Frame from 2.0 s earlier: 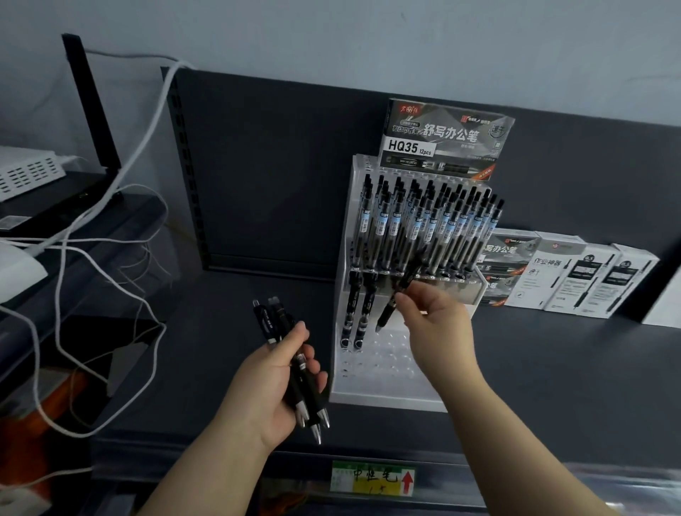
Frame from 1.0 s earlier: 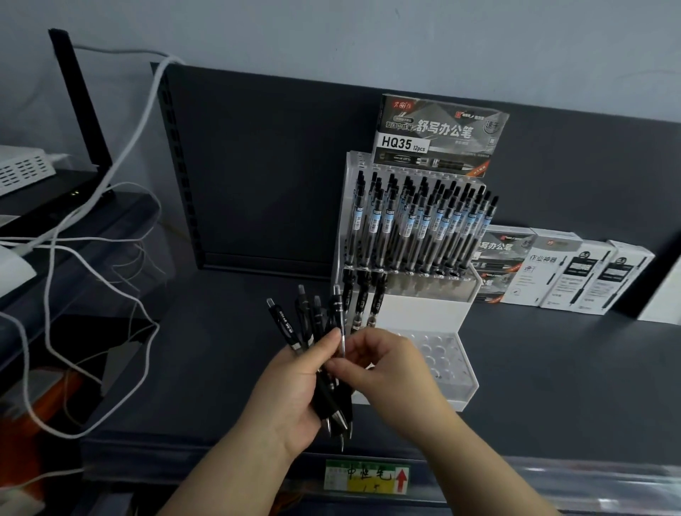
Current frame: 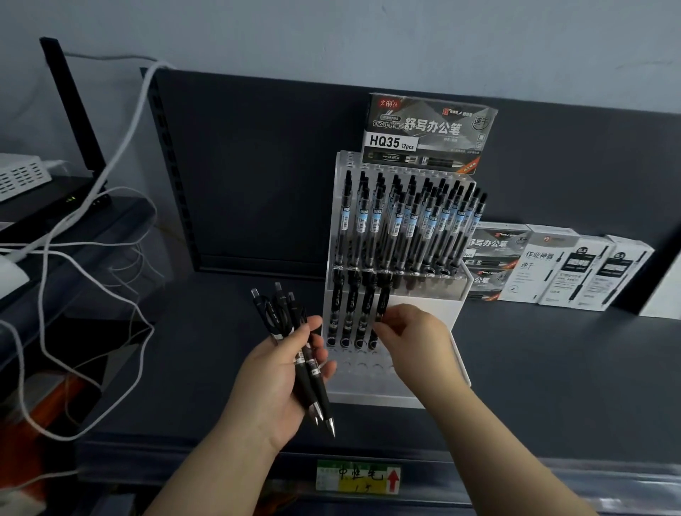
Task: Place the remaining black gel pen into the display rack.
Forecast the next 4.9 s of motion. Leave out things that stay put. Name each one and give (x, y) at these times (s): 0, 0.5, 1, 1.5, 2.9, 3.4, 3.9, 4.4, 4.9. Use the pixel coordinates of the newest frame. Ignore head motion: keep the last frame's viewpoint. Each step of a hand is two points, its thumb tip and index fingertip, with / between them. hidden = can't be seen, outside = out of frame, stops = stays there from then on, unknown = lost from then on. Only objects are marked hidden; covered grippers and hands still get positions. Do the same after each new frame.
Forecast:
bunch of black gel pens: (298, 356) (320, 357) (309, 355) (313, 358) hidden hidden hidden hidden hidden
black gel pen: hidden (338, 357) (416, 286) (395, 312) stops
black gel pen: hidden hidden hidden hidden (364, 375) (381, 367) (384, 354) (444, 310) (429, 310)
left hand: (311, 327)/(328, 320) (341, 326)/(364, 319) (326, 322)/(345, 325) (326, 330)/(341, 331) (350, 333)/(373, 351) (376, 342)/(386, 340) (381, 331)/(389, 329) (406, 319)/(421, 309) (395, 372)/(400, 363)
right hand: (377, 317)/(378, 315) (330, 362)/(332, 370) (405, 293)/(409, 294) (393, 318)/(392, 316) (411, 318)/(402, 315) (409, 321)/(404, 315) (406, 321)/(407, 316) (434, 315)/(438, 318) (420, 319)/(429, 328)

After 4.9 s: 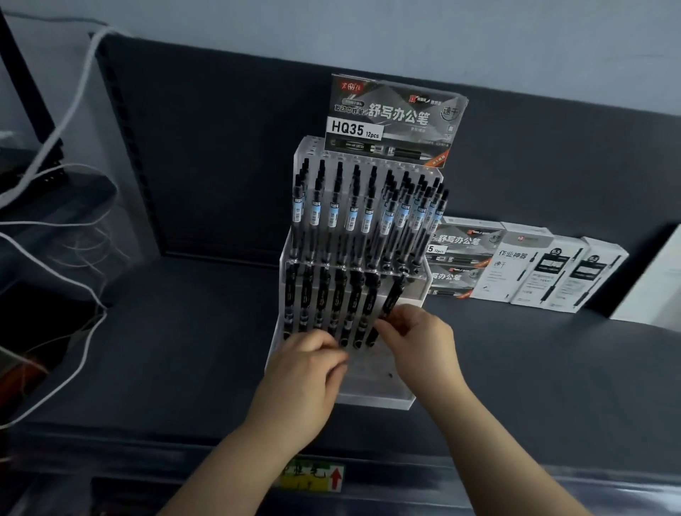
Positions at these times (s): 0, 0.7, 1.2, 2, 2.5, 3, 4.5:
left hand: (346, 371)/(353, 362) (341, 369)/(350, 360) (628, 451)/(618, 399) outside outside outside outside
right hand: (378, 317)/(385, 327) (376, 326)/(382, 315) (651, 466)/(666, 406) outside outside outside outside

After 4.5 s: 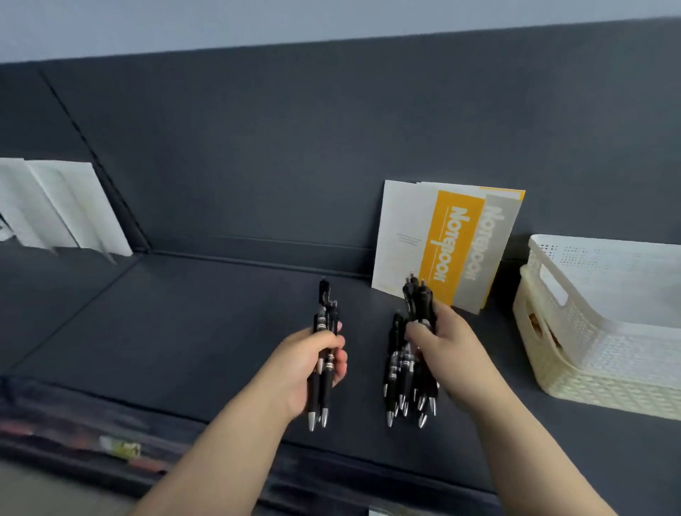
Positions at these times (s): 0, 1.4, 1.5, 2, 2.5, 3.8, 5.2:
bunch of black gel pens: (322, 356) outside outside outside outside outside outside
left hand: (346, 345)/(347, 331) outside outside outside outside outside outside
right hand: (409, 325)/(408, 323) outside outside outside outside outside outside

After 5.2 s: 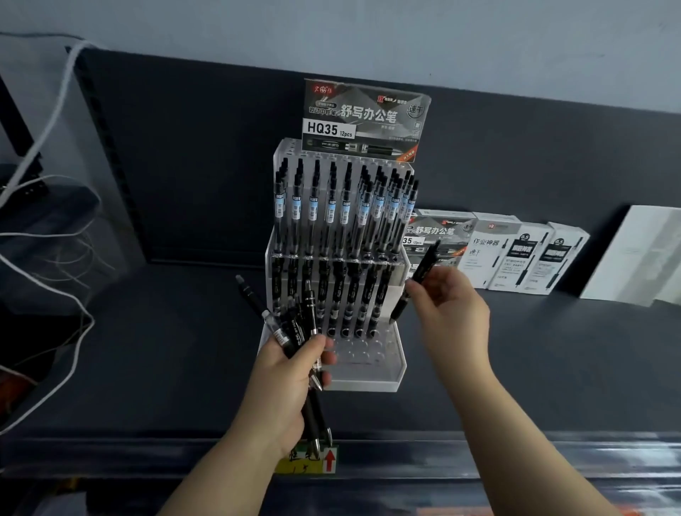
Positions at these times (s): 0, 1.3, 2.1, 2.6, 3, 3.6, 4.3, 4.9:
bunch of black gel pens: (303, 362) (226, 387) (189, 387) (187, 391) (189, 395) (205, 388) (191, 374) (195, 383)
black gel pen: (415, 281) (377, 303) stops
black gel pen: hidden (277, 355) (278, 304) stops
black gel pen: hidden hidden hidden hidden hidden (238, 376) (291, 304) (290, 307)
left hand: (322, 337)/(326, 333) (249, 345)/(262, 351) (211, 343)/(216, 344) (211, 348)/(217, 349) (211, 347)/(223, 345) (228, 343)/(246, 340) (211, 336)/(219, 340) (215, 344)/(230, 337)
right hand: (409, 279)/(418, 276) (273, 348)/(268, 356) (278, 300)/(283, 309) (267, 306)/(283, 305) (242, 330)/(249, 333) (222, 377)/(227, 364) (287, 304)/(296, 306) (272, 323)/(279, 325)

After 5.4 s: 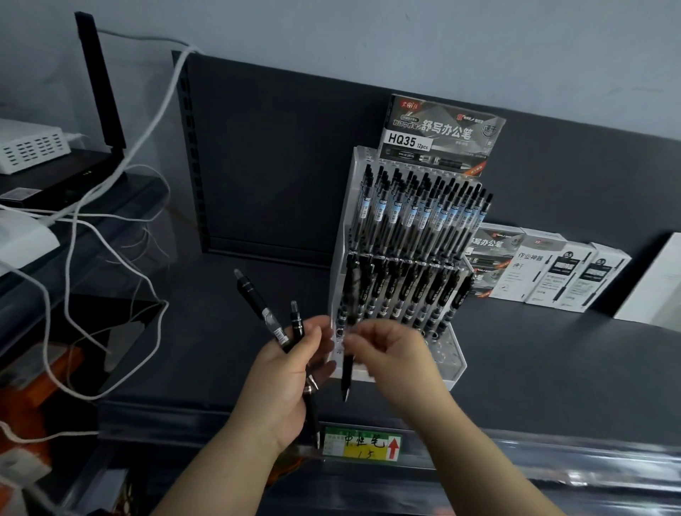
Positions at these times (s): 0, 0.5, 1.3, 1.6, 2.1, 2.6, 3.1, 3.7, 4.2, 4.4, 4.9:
bunch of black gel pens: (296, 356) (307, 348) (310, 357) (315, 360) hidden hidden hidden hidden hidden hidden hidden
black gel pen: (350, 333) (391, 287) (374, 303) stops
black gel pen: hidden hidden hidden hidden (403, 295) (401, 295) (389, 305) stops
black gel pen: hidden hidden hidden hidden (321, 362) (327, 378) (330, 374) (394, 346) (423, 292) (422, 289) (402, 305)
left hand: (319, 326)/(332, 320) (294, 307)/(325, 330) (302, 316)/(315, 340) (310, 319)/(322, 344) (327, 327)/(344, 340) (335, 324)/(343, 319) (334, 328)/(334, 315) (391, 320)/(383, 311) (383, 348)/(396, 324) stops
right hand: (345, 338)/(340, 335) (388, 286)/(392, 273) (376, 304)/(378, 313) (372, 304)/(377, 309) (405, 287)/(398, 290) (401, 283)/(402, 274) (390, 303)/(390, 302) (378, 345)/(379, 346) (413, 293)/(411, 292) (413, 293)/(409, 297) (399, 313)/(400, 325)

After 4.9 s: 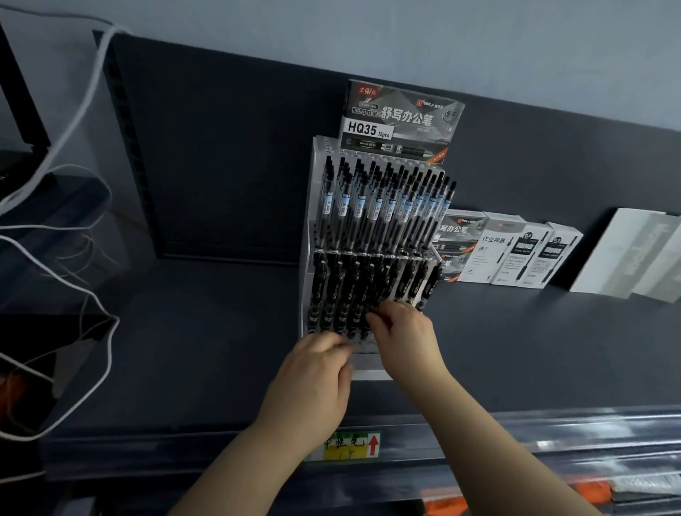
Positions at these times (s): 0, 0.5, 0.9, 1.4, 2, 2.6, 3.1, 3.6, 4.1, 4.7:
left hand: (356, 350)/(366, 325) (381, 349)/(380, 331) (627, 401)/(612, 353) outside outside outside outside outside outside outside
right hand: (371, 308)/(373, 320) (422, 321)/(412, 310) (665, 400)/(672, 354) outside outside outside outside outside outside outside

